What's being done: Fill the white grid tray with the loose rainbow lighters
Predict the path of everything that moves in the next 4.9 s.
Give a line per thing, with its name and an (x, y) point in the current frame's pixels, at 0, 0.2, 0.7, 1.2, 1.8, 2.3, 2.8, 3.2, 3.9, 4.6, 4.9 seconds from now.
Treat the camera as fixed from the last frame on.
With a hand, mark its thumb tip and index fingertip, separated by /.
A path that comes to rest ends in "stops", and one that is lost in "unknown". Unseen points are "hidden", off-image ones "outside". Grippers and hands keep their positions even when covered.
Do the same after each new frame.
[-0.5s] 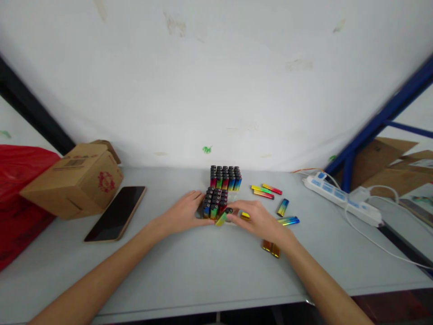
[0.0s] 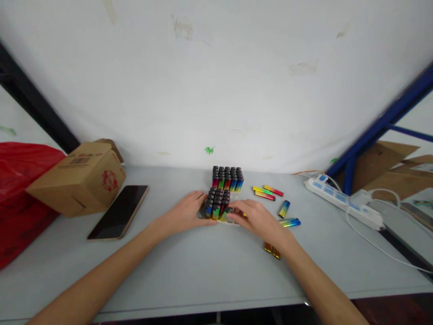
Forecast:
red-yellow lighter: (265, 195) (265, 195) (265, 195) (248, 196) (247, 198) (251, 201) (251, 201) (250, 203) (244, 197) (235, 198) (232, 198)
right hand: (225, 217)/(227, 215) (226, 215)/(236, 220) (263, 196)/(262, 198) (246, 188)/(249, 195) (240, 195)/(245, 207) (237, 195)/(251, 209) (238, 197)/(249, 208) (238, 200)/(249, 210) (238, 196)/(243, 205) (231, 198)/(233, 204) (245, 190)/(240, 188)

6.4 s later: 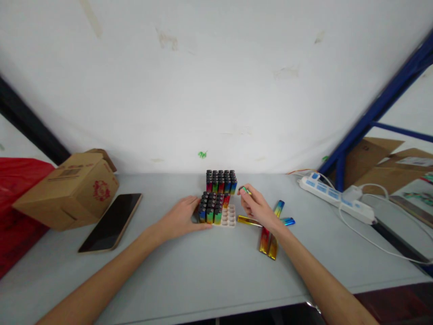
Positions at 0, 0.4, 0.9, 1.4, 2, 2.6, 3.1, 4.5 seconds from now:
green-yellow lighter: (246, 191) (248, 201) (246, 203) (244, 204) (237, 213) (227, 206) stops
blue-yellow lighter: (288, 222) (288, 222) (288, 222) (288, 222) (288, 222) (288, 222) (288, 222) (249, 186)
right hand: (238, 188)/(239, 198) (236, 196)/(248, 208) (231, 195)/(244, 210) (234, 200)/(240, 211) (229, 201)/(232, 208) (226, 205)/(230, 207) (260, 230)/(254, 205) (257, 176)/(252, 173)

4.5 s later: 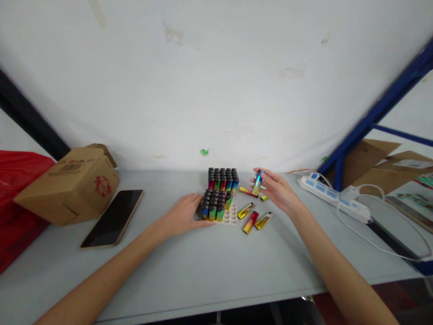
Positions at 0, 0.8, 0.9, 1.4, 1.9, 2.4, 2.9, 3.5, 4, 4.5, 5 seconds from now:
blue-yellow lighter: (257, 183) (248, 196) (247, 197) (246, 199) (247, 200) (243, 197) (233, 204) (229, 203) stops
red-gold lighter: (264, 220) (264, 220) (264, 220) (264, 220) (264, 220) (264, 220) (264, 220) (264, 220) (264, 220) (264, 209) (257, 193)
right hand: (259, 174)/(254, 171) (235, 191)/(245, 203) (234, 194)/(246, 205) (235, 197)/(245, 206) (236, 198)/(245, 205) (235, 194)/(238, 203) (230, 205)/(239, 213) (225, 207)/(232, 210) (263, 211)/(263, 207) (268, 210)/(270, 206) (254, 181)/(251, 185)

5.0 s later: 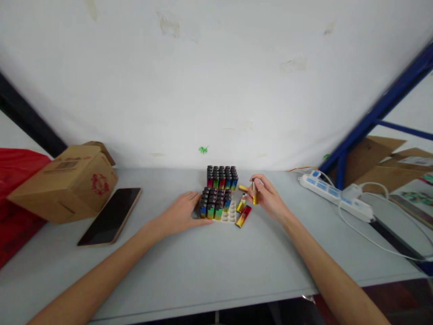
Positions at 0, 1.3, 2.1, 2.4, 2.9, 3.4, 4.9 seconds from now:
blue-yellow lighter: (269, 193) (269, 193) (269, 193) (269, 193) (269, 193) (268, 189) (249, 199)
red-gold lighter: (255, 191) (246, 200) (235, 208) (228, 209) stops
right hand: (253, 179)/(250, 183) (233, 195)/(245, 206) (230, 202)/(235, 208) (225, 210)/(228, 211) (263, 193)/(255, 188) (265, 189)/(264, 190) (233, 193)/(245, 206)

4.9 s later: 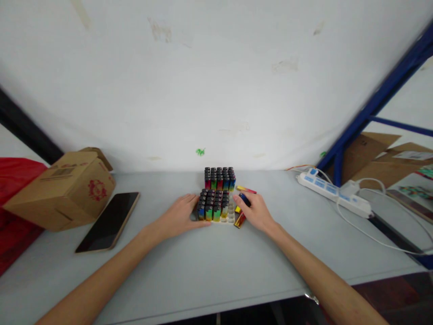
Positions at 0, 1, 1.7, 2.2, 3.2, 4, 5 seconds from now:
red-yellow lighter: (246, 190) (246, 190) (247, 190) (254, 187) (244, 199) (242, 195) (235, 202)
blue-yellow lighter: (245, 200) (232, 214) (221, 219) stops
right hand: (232, 195)/(244, 207) (228, 206)/(235, 212) (247, 193)/(244, 194) (252, 189)/(251, 185) (239, 190)/(247, 206) (241, 184)/(237, 202) (230, 202)/(232, 202)

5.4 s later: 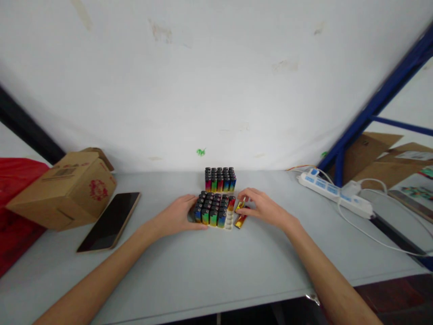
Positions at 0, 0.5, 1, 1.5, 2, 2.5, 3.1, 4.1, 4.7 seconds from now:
red-yellow lighter: (241, 219) (245, 212) (245, 198) (242, 204) (244, 202) (242, 199) (234, 208) stops
right hand: (234, 210)/(236, 205) (249, 210)/(248, 208) (240, 189)/(240, 194) (238, 193)/(244, 211) (238, 186)/(245, 210) (242, 185)/(240, 206) (234, 200)/(235, 203) (233, 205)/(235, 209) (234, 205)/(236, 209)

